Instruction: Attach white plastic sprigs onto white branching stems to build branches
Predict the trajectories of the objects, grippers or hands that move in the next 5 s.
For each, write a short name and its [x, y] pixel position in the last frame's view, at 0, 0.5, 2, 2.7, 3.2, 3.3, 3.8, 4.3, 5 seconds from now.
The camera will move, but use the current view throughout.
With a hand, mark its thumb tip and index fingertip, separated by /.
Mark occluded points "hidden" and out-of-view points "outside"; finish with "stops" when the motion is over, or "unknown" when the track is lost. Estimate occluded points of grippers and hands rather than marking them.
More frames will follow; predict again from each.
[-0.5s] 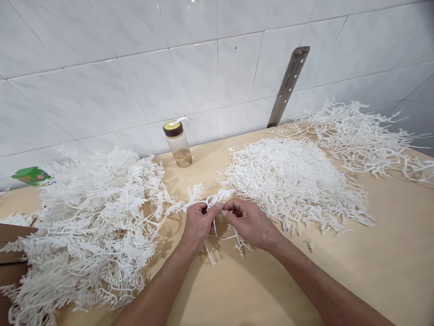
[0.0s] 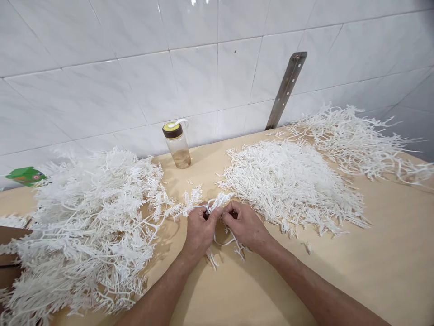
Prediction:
left hand: [221, 206]/[209, 222] [217, 202]/[209, 217] [211, 200]/[207, 213] [228, 215]/[223, 206] [224, 210]/[222, 210] [222, 208]/[221, 218] [222, 208]/[221, 204] [222, 206]/[216, 209] [220, 206]/[217, 211]

